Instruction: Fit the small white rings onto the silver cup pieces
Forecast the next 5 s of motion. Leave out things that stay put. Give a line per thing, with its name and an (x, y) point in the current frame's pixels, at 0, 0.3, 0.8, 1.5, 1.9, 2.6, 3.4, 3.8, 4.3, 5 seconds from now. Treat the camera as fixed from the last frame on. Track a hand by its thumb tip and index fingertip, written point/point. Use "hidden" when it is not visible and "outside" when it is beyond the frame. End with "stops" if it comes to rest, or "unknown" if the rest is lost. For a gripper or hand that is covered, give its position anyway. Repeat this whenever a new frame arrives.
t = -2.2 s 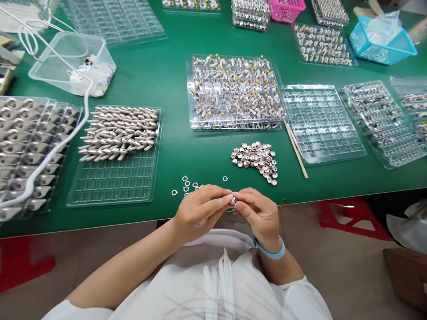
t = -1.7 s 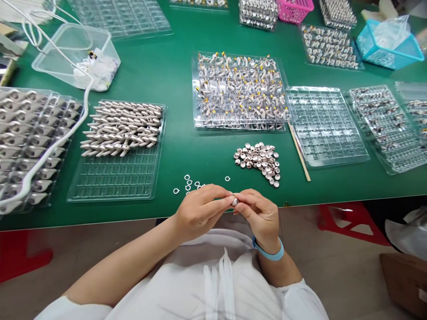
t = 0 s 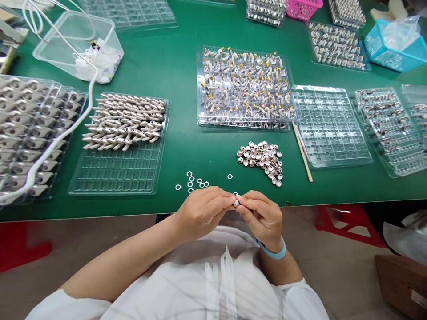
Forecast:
right hand: (239, 208)/(237, 206) (240, 207)/(236, 202) (237, 203)/(236, 200) (237, 204)/(235, 202) (239, 203)/(236, 195) (239, 206)/(236, 204) (236, 205)/(233, 205) (234, 202)/(230, 204) (236, 203)/(234, 199) (237, 202)/(232, 191)

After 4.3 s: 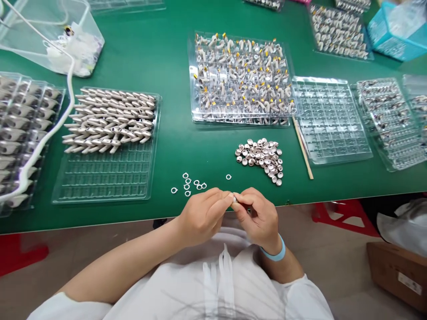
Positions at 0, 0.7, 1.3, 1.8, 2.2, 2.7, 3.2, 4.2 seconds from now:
silver stemmed piece with white cap: (234, 199) (234, 198) (233, 198) (232, 198) (232, 198) (231, 196) (227, 191) (238, 199)
left hand: (226, 205)/(238, 201) (228, 208)/(238, 204) (225, 206)/(237, 202) (223, 204)/(234, 205) (226, 203)/(236, 206) (223, 201)/(233, 203) (220, 197)/(228, 200) (230, 206)/(237, 198)
right hand: (236, 206)/(234, 202) (237, 205)/(231, 194) (235, 205)/(227, 191) (234, 206)/(225, 192) (234, 206)/(228, 193) (233, 203)/(228, 191) (230, 201)/(224, 188) (241, 206)/(233, 192)

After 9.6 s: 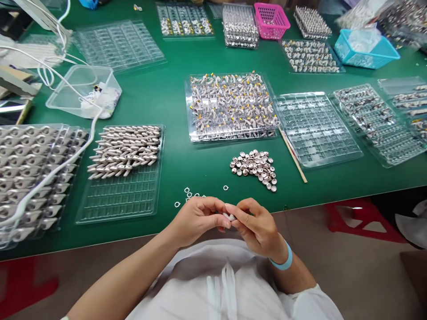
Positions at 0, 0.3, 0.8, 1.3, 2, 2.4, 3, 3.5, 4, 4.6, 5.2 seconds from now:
silver stemmed piece with white cap: (230, 217) (233, 217) (233, 220) (233, 220) (231, 220) (223, 204) (125, 172) (135, 169) hidden hidden hidden
left hand: (235, 221)/(230, 219) (237, 219)/(234, 220) (236, 224)/(233, 224) (236, 221)/(232, 223) (234, 223)/(231, 223) (223, 208)/(223, 203) (121, 176)/(127, 173) (130, 173)/(133, 177) (163, 166)/(165, 163) (251, 121)/(247, 97) (246, 112)/(244, 110)
right hand: (238, 223)/(229, 206) (240, 223)/(230, 206) (240, 226)/(230, 210) (239, 227)/(229, 211) (236, 227)/(229, 210) (229, 209)/(217, 197) (227, 205)/(215, 192) (232, 205)/(220, 197) (240, 202)/(231, 195) (235, 197)/(226, 192) (232, 199)/(224, 194)

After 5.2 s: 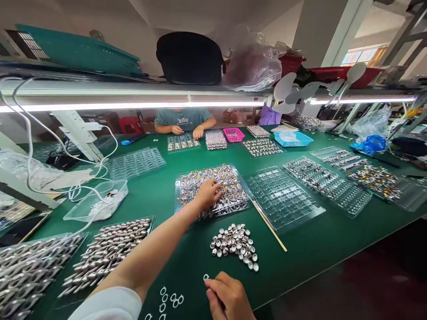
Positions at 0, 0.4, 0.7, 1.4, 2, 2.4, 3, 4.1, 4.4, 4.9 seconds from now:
silver stemmed piece with yellow tab: hidden hidden hidden hidden (203, 273) (203, 273) (200, 277) (206, 298) (207, 304) (207, 297)
left hand: (222, 192)/(221, 190) (223, 191)/(219, 193) (224, 190)/(216, 194) (220, 226)/(209, 229) (195, 281)/(205, 261) (183, 285)/(192, 274) (202, 291)/(202, 271) (204, 306)/(206, 298) (200, 310)/(205, 300) (203, 304)/(207, 294)
right hand: (211, 292)/(202, 287) (209, 294)/(202, 285) (212, 295)/(203, 285) (218, 289)/(207, 284) (223, 282)/(213, 277) (208, 272)/(204, 269) (213, 282)/(204, 276) (214, 313)/(210, 295) (207, 318)/(204, 298) (215, 304)/(211, 303)

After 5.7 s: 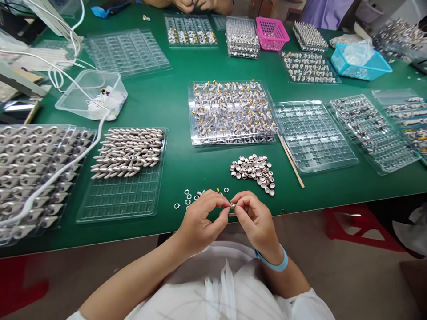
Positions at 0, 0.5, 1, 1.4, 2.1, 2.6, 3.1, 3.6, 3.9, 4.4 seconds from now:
silver stemmed piece with yellow tab: (233, 207) (230, 219) (236, 222) (245, 218) (251, 211) (226, 216) (224, 217) (225, 221) (236, 212) (230, 207)
round silver cup piece: hidden hidden hidden hidden (224, 197) (223, 195) (222, 196) (222, 203) (224, 206) (227, 206)
left hand: (227, 207)/(232, 210) (225, 215)/(229, 221) (196, 205)/(201, 208) (226, 185)/(231, 183) (242, 196)/(244, 196) (227, 200)/(224, 194) (224, 198)/(223, 195) (224, 208)/(226, 199) (224, 209)/(230, 203) (226, 209)/(231, 202)
right hand: (238, 208)/(237, 213) (233, 215)/(235, 221) (239, 215)/(241, 222) (249, 211)/(250, 217) (255, 209)/(254, 213) (233, 218)/(230, 220) (230, 220)/(225, 223) (231, 224)/(227, 227) (242, 211)/(240, 216) (236, 208)/(234, 212)

